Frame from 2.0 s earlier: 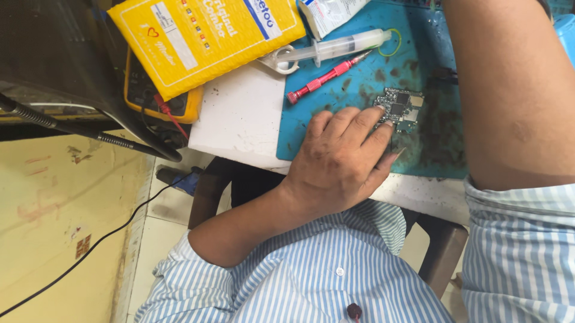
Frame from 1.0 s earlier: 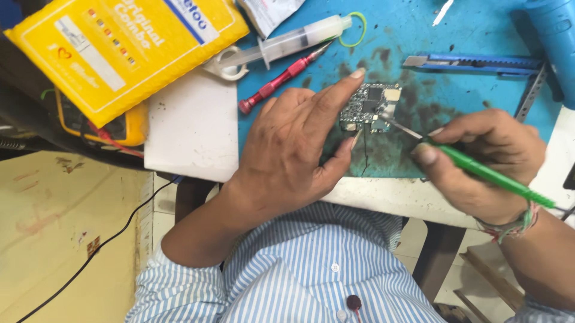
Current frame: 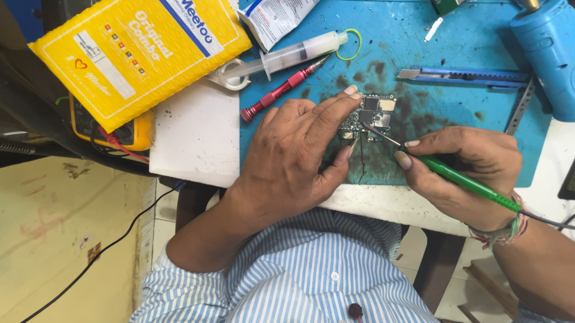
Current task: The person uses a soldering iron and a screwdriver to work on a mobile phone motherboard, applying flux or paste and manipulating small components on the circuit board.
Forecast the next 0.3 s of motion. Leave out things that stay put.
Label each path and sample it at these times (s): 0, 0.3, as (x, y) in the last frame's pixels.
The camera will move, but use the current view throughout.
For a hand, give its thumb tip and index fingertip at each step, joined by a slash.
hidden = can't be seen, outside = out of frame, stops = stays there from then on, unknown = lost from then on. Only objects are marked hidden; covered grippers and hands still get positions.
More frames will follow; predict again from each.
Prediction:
green soldering iron: (447, 172) (458, 168)
right hand: (406, 155)/(418, 146) (418, 149)/(430, 143)

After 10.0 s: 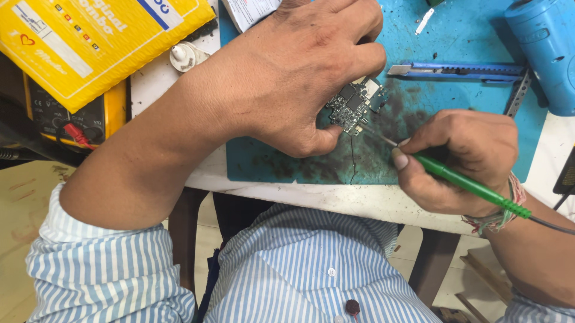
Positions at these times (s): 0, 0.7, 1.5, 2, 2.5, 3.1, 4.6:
left hand: (334, 129)/(353, 72) (333, 131)/(358, 70) (333, 129)/(359, 69) (332, 130)/(357, 71) (332, 131)/(356, 72) (327, 138)/(354, 77) (324, 135)/(349, 72)

